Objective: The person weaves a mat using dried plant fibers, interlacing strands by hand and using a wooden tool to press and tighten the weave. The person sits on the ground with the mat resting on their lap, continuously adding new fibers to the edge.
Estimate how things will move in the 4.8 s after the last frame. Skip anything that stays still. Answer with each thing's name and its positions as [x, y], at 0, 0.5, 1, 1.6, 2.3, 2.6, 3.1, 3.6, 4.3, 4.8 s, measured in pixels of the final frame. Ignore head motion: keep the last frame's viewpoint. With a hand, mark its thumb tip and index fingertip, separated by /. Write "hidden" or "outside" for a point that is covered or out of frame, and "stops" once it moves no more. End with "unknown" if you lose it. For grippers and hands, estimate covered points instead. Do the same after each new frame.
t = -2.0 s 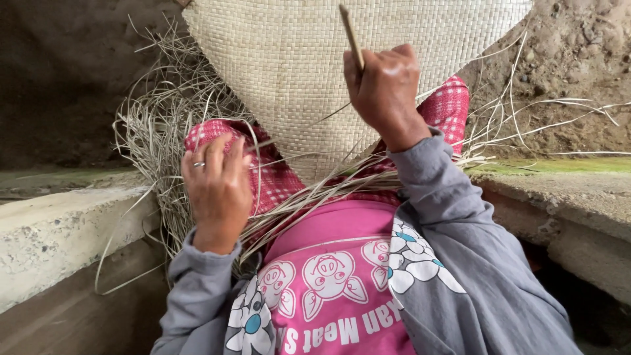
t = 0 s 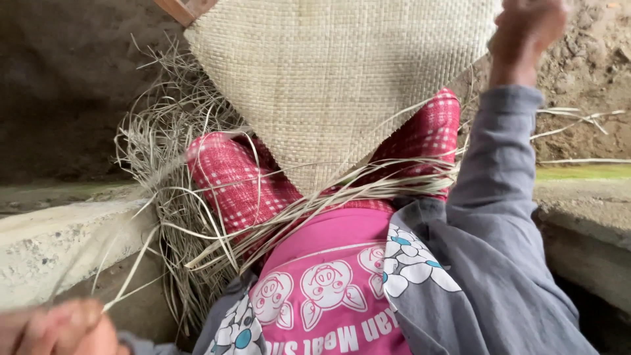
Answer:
flat wooden tool: hidden [325, 142] [329, 172] [328, 151] [317, 180] [327, 127] [325, 163] [316, 186] [318, 191] [328, 190]
long dried fiber strand: hidden [294, 85] [261, 92] [284, 100] [261, 106] [285, 98] [287, 100] [265, 105] [246, 117] [236, 117]
left hand: [77, 322]/[79, 341] [297, 137]/[297, 133] [272, 125]/[273, 126] [291, 135]/[287, 139] [265, 118]/[263, 125] [296, 133]/[292, 139] [292, 134]/[290, 137] [270, 118]/[267, 125] [220, 97]/[211, 99] [169, 71]/[167, 83]
right hand: outside/[507, 1] [302, 151]/[302, 146] [307, 181]/[307, 176] [296, 171]/[299, 173] [313, 191]/[307, 196] [296, 146]/[295, 145] [310, 168]/[313, 176] [305, 185]/[313, 190] [321, 196]/[322, 190] [334, 193]/[333, 191]

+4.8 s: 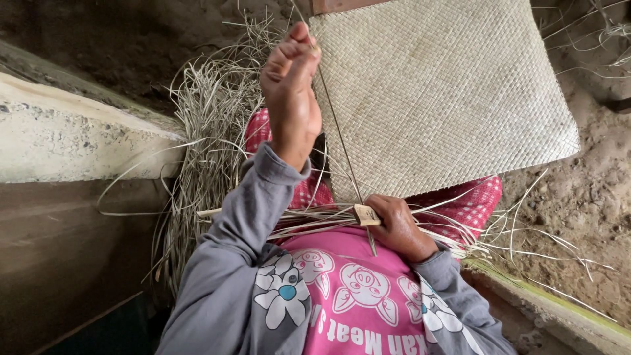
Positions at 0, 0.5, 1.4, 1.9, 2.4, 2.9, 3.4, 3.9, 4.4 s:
flat wooden tool: [367, 215] [389, 211] [443, 200] [555, 227] [564, 188] [496, 173] [434, 159] [377, 146] [546, 87]
long dried fiber strand: [333, 116] [352, 130] [388, 155] [422, 162] [456, 168] [439, 117] [434, 142] [446, 148] [417, 131]
right hand: [370, 221]/[371, 218] [372, 206]/[381, 217] [399, 207]/[403, 212] [469, 215]/[473, 229] [546, 161]/[544, 173] [560, 115]/[578, 105] [375, 146]/[367, 137] [369, 139]/[369, 143] [540, 75]/[524, 88]

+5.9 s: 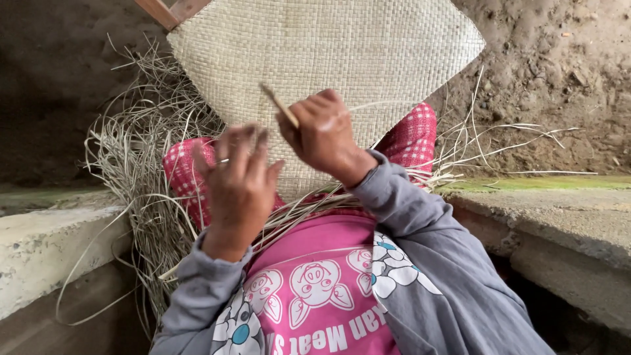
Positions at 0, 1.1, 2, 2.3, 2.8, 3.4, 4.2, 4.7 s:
flat wooden tool: [281, 107] [323, 62] [380, 50] [466, 30] [398, 73] [293, 167] [336, 109] [324, 107]
long dried fiber strand: [360, 106] [302, 105] [329, 101] [234, 118] [200, 150] [156, 190] [256, 125] [187, 158]
left hand: [275, 157]/[259, 138] [251, 178]/[248, 183] [178, 172]/[184, 186] outside/[19, 255] unknown
right hand: [284, 112]/[293, 122] [325, 76]/[324, 100] [375, 61]/[374, 71] [448, 49]/[434, 58] [389, 84]/[395, 98] [312, 169]/[317, 163] [329, 122]/[336, 120] [318, 122]/[326, 115]

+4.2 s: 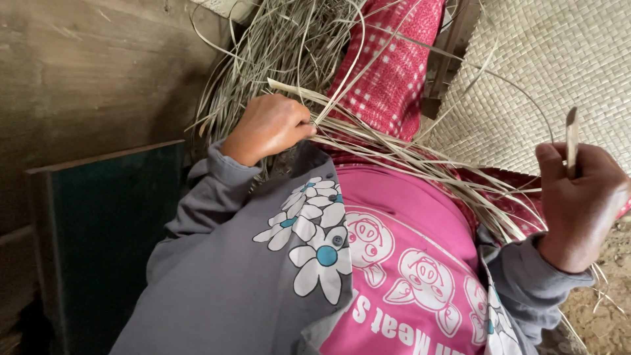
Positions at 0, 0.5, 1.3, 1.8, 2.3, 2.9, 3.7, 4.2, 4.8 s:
flat wooden tool: [572, 143] [591, 140] outside [600, 196] outside outside [628, 122] [529, 115] outside
long dried fiber strand: [473, 66] [437, 47] [580, 158] [597, 81] outside [617, 105] [624, 122] outside [593, 104]
left hand: [313, 128]/[292, 132] [300, 84]/[296, 92] [422, 144]/[431, 142] [447, 133]/[446, 129] [445, 136]/[443, 131] [476, 136]/[467, 135] [454, 140]/[440, 142] [465, 140]/[459, 139] [355, 98]/[352, 97]
right hand: [544, 144]/[553, 151] [558, 144]/[579, 149] [598, 184]/[596, 170] [578, 187]/[577, 192] outside outside unknown

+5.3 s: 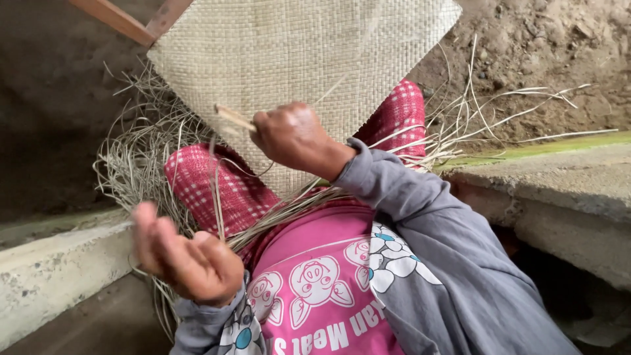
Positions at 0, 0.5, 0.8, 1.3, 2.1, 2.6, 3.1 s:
flat wooden tool: [237, 118] [239, 178] [229, 164] [269, 64] [332, 83] [261, 137] hidden
long dried fiber strand: [330, 89] [331, 107] [308, 119] [279, 119] [285, 108] [312, 86] [297, 103]
left hand: [193, 232]/[158, 217] [253, 184]/[252, 186] [254, 189]/[253, 194] [236, 222]/[237, 230] [248, 191]/[248, 191] [244, 191]/[251, 194] [241, 218]/[243, 218]
right hand: [256, 135]/[268, 132] [241, 188]/[254, 178] [235, 175]/[245, 168] [276, 66]/[284, 67] [315, 90]/[311, 92] [254, 122]/[233, 123] outside/[364, 2]

